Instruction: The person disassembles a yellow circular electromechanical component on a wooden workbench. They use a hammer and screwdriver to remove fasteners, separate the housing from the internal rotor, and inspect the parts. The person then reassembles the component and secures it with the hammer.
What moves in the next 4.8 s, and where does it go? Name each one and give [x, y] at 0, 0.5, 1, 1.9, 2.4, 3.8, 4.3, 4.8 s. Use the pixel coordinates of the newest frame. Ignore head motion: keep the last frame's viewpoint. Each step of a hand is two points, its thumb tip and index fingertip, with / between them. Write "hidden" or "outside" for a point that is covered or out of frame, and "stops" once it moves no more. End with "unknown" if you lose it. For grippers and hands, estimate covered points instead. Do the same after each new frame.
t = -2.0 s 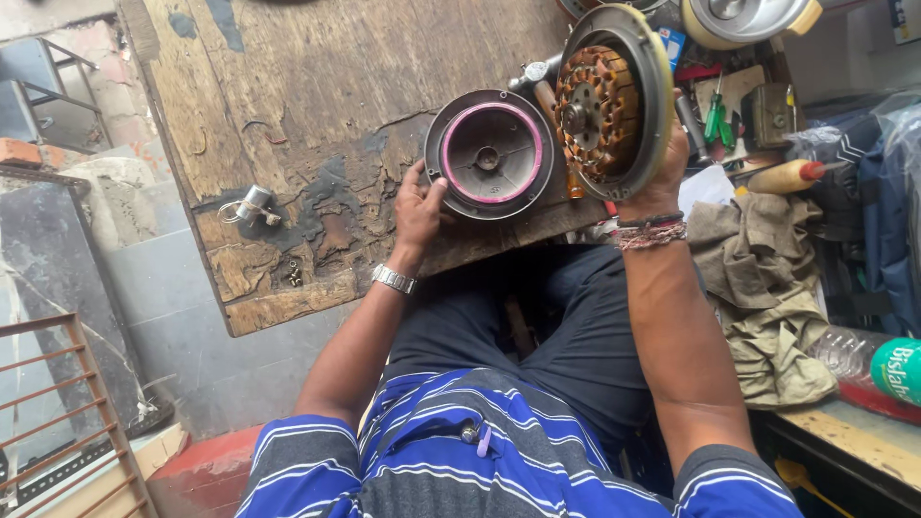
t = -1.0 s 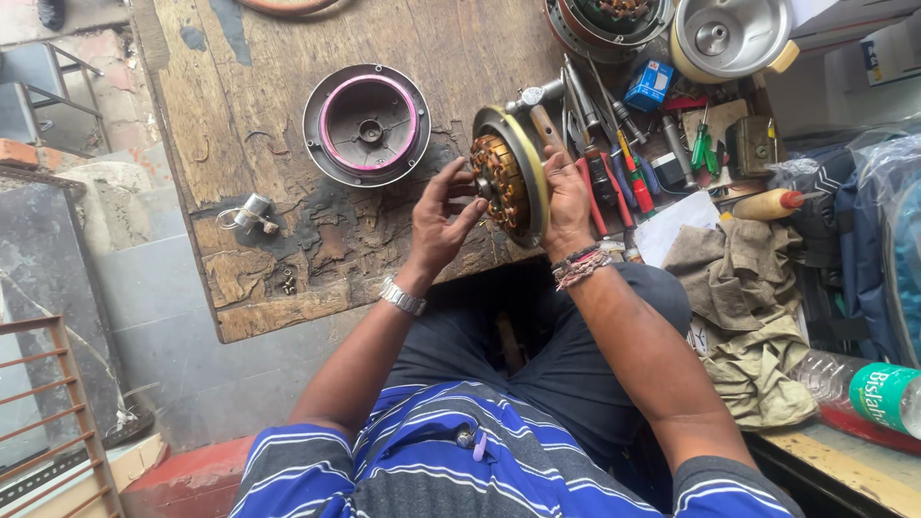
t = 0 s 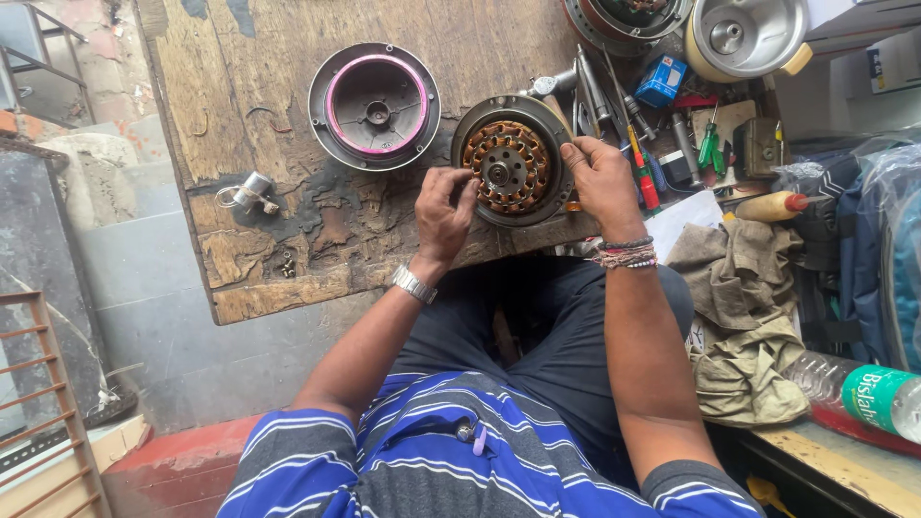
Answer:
left hand: [477, 181]/[470, 171] [494, 147]/[499, 135] [495, 145]/[493, 140] [438, 175]/[441, 179] [446, 178]/[446, 177] [474, 207]/[459, 217] [475, 207]/[454, 217] [450, 176]/[445, 193]

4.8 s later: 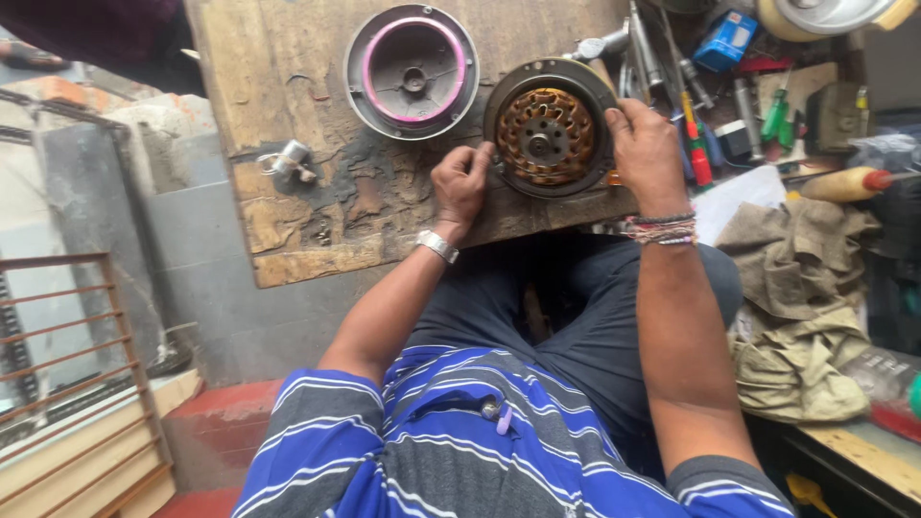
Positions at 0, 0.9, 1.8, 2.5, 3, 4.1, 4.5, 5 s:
yellow motor housing: [550, 128] [546, 133] [483, 161] [512, 150] hidden hidden hidden hidden
copper-wound stator with shaft: [544, 137] [528, 120] [510, 152] [534, 144] hidden hidden hidden hidden
ball-peen hammer with wooden handle: [600, 66] [600, 66] [596, 75] [868, 177] [831, 162] [792, 154] [788, 149] [641, 154]
left hand: [489, 146]/[483, 163] [547, 128]/[517, 69] [438, 153]/[483, 130] [464, 135]/[511, 120] unknown
right hand: [610, 110]/[612, 105] [555, 134]/[565, 102] [605, 99]/[593, 47] [777, 239]/[792, 203] [735, 216]/[770, 172] [727, 212]/[751, 179] [709, 202]/[721, 179] [653, 208]/[679, 171]

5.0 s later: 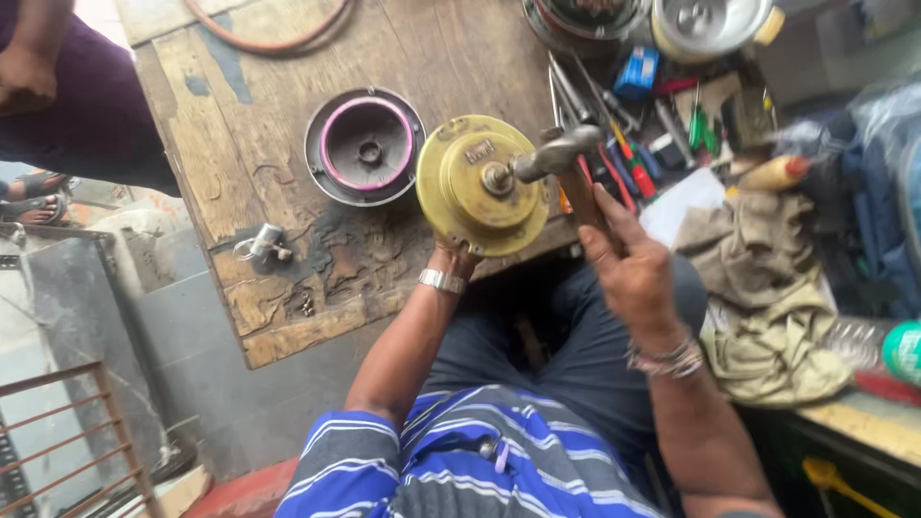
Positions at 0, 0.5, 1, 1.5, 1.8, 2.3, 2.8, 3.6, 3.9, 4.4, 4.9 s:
yellow motor housing: hidden hidden hidden hidden [477, 189] [452, 204] [457, 182] [575, 82] [504, 73] [449, 45] [449, 45]
copper-wound stator with shaft: hidden hidden hidden hidden [493, 184] [466, 195] [465, 163] [475, 208] [440, 240] stops
ball-peen hammer with wooden handle: [576, 187] [615, 175] [692, 170] [562, 194] [595, 177] [570, 124] [580, 112] [580, 112] [580, 112] [545, 95] [550, 104]
right hand: [601, 231]/[616, 194] [623, 230]/[634, 190] [641, 233]/[656, 198] [583, 235]/[588, 204] [585, 234]/[609, 186] [574, 155]/[567, 119] [502, 263]/[514, 173] [625, 129]/[610, 107] [551, 74]/[532, 83] [543, 110]/[547, 78] [545, 111]/[543, 108]

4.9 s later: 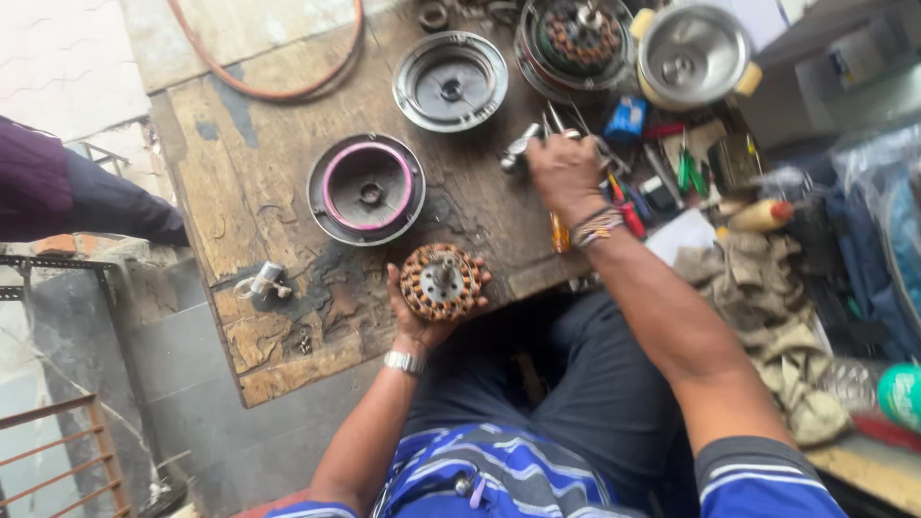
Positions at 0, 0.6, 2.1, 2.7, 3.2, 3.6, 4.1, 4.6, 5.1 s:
copper-wound stator with shaft: [440, 281] [440, 284] [463, 219] [507, 213] stops
ball-peen hammer with wooden handle: [544, 152] [539, 205] [558, 219] stops
left hand: [383, 263]/[457, 247] [383, 265]/[456, 249] [481, 248]/[404, 202] [497, 255]/[480, 216] [492, 245]/[465, 205] [486, 254]/[455, 213] [493, 253]/[452, 217] [484, 246]/[450, 209] [486, 239]/[450, 201]
right hand: [541, 155]/[538, 153] [531, 209]/[548, 182] [489, 237]/[503, 195] [547, 218]/[562, 190] [553, 324]/[558, 306] [540, 342]/[541, 328] [536, 384]/[533, 372] [508, 422]/[504, 410] [493, 413]/[495, 409]

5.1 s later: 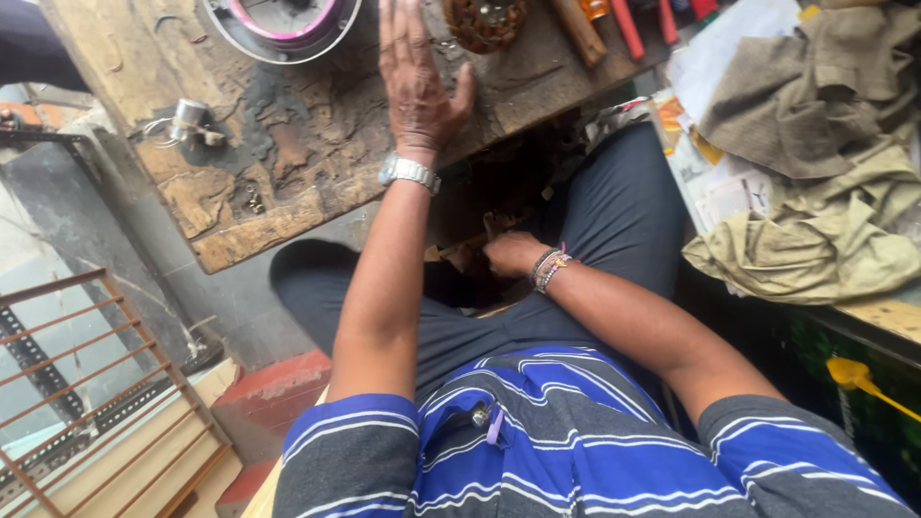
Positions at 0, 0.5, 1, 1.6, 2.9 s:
left hand: [467, 46]/outside [466, 124]/[404, 71] [429, 169]/[364, 99] [462, 165]/[422, 57] [445, 191]/[416, 86]
right hand: [489, 268]/[492, 264] [491, 255]/[492, 245] [567, 160]/[550, 150] [712, 137]/[630, 128] [667, 183]/[703, 137]

